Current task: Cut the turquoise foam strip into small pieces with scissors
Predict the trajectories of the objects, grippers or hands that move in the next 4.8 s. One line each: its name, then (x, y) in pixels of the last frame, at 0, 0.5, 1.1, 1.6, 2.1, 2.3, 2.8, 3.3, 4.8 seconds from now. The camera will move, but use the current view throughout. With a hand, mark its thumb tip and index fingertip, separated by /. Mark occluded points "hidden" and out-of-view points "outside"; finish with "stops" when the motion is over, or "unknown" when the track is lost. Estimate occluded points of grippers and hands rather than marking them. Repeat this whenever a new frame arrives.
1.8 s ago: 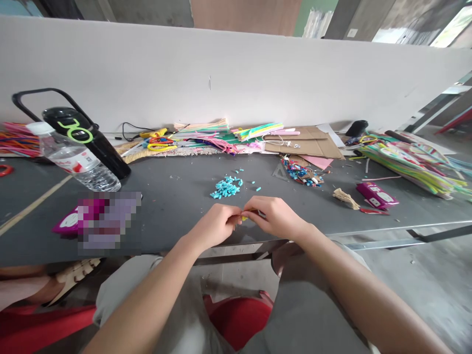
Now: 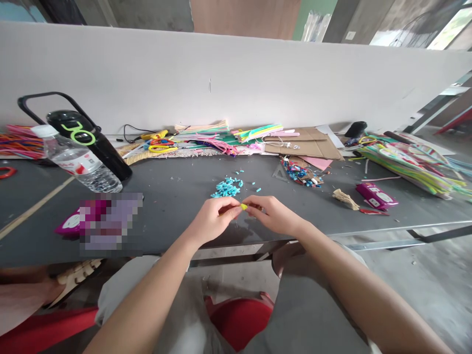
left hand: (243, 209)/(241, 217) (238, 199)/(239, 205) (247, 210)/(248, 206) (241, 203)/(246, 205) (240, 205)/(241, 209) (237, 204)/(236, 215) (236, 215)/(239, 224) (242, 203)/(242, 208) (244, 210)/(234, 207)
right hand: (247, 208)/(242, 209) (253, 215)/(240, 210) (257, 201)/(248, 198) (257, 219)/(244, 211) (245, 210)/(245, 220) (244, 212)/(245, 219) (245, 213)/(244, 216) (247, 207)/(244, 211) (246, 206)/(247, 213)

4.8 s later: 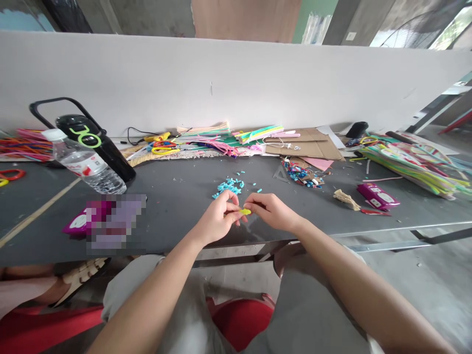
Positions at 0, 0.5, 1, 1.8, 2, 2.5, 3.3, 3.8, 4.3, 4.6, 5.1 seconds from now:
yellow pipe cleaner: (246, 211) (238, 202) (239, 208) (236, 210) (240, 208) (239, 208) (236, 202) (247, 211) (238, 202) stops
left hand: (245, 210)/(235, 207) (237, 205)/(236, 207) (245, 208)/(242, 217) (236, 210)/(233, 219) (239, 207)/(238, 215) (237, 204)/(234, 214) (236, 199)/(234, 208) (238, 217)/(240, 225) (233, 203)/(232, 211) (235, 215)/(234, 223) (235, 202)/(234, 208)
right hand: (247, 206)/(248, 213) (246, 211)/(246, 218) (250, 212)/(248, 220) (243, 221)/(246, 225) (243, 216)/(246, 208) (246, 218)/(248, 224) (245, 215)/(244, 216) (252, 201)/(251, 206) (246, 214)/(246, 219) (245, 209)/(246, 214) (242, 212)/(245, 219)

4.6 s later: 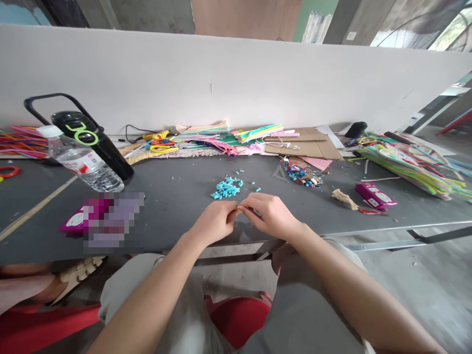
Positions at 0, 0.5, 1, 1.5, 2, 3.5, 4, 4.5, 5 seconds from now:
yellow pipe cleaner: (237, 200) (237, 198) (244, 214) (243, 201) (239, 199) (239, 194) (235, 202) (238, 205) (241, 208)
left hand: (233, 214)/(233, 222) (233, 201)/(232, 207) (236, 215)/(239, 222) (244, 205)/(239, 211) (237, 201)/(235, 206) (234, 204)/(235, 207) (235, 205)/(233, 212) (238, 206)/(237, 211) (240, 206)/(242, 206)
right hand: (244, 208)/(244, 213) (240, 211)/(243, 217) (245, 206)/(245, 213) (248, 204)/(248, 212) (242, 206)/(247, 216) (238, 203)/(237, 211) (239, 206)/(237, 203) (238, 204)/(235, 208) (240, 203)/(238, 202)

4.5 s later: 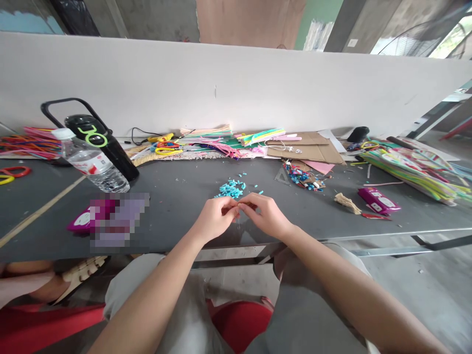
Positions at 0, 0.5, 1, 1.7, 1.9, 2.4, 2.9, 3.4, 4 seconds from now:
yellow pipe cleaner: (242, 206) (245, 210) (248, 213) (242, 213) (241, 213) (237, 212) (235, 215) (245, 201) (245, 206)
right hand: (242, 206)/(239, 210) (244, 205)/(242, 204) (245, 208)/(243, 208) (245, 204)/(247, 214) (245, 203)/(248, 213) (244, 208)/(244, 213) (254, 214)/(245, 214) (250, 208)/(244, 200) (246, 204)/(248, 211)

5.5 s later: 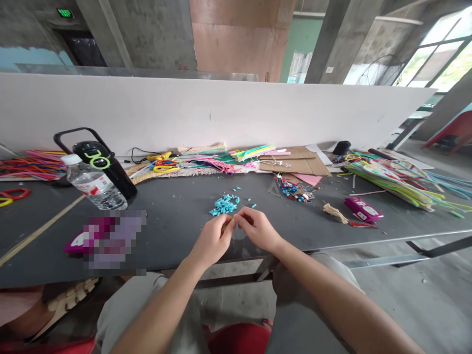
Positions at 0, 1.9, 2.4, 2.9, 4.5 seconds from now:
yellow pipe cleaner: hidden (239, 215) (245, 222) (247, 213) (257, 218)
yellow hot glue gun: hidden hidden (153, 131) (112, 2) (285, 198)
right hand: (235, 217)/(238, 226) (242, 192)/(247, 204) (251, 198)/(254, 210) (255, 201)/(255, 210) (258, 239)/(262, 246)

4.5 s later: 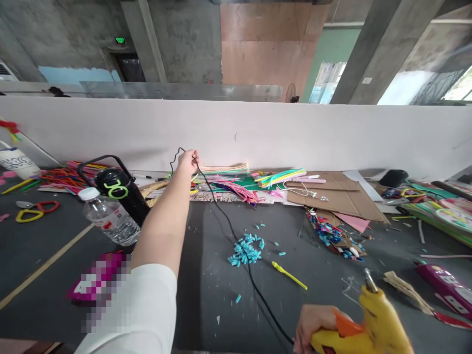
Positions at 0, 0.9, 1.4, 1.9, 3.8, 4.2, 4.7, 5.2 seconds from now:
yellow hot glue gun: (378, 325) hidden hidden hidden outside (269, 323) (261, 339) (264, 319)

